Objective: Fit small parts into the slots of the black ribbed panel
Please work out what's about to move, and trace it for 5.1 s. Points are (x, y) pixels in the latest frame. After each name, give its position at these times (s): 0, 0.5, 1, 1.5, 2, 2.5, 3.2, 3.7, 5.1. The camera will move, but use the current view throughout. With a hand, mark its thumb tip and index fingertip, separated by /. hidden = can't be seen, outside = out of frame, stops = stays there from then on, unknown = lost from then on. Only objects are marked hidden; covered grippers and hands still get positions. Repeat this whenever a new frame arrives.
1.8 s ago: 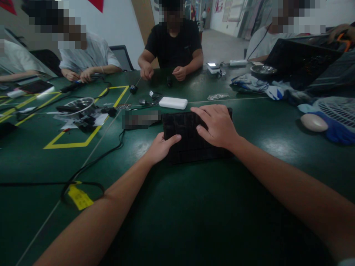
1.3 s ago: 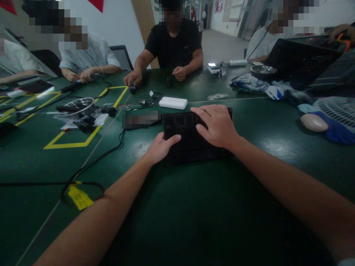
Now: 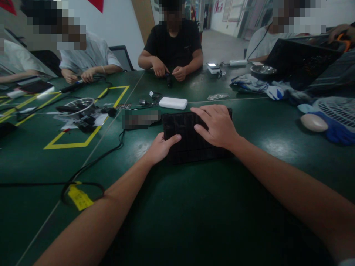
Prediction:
right hand: (195, 126)/(191, 110) (198, 128)/(191, 110) (196, 125)/(191, 110) (200, 122)/(193, 103) (204, 127)/(198, 125) (201, 128)/(196, 128) (202, 129)/(195, 127) (202, 129)/(197, 127) (202, 130)/(198, 126)

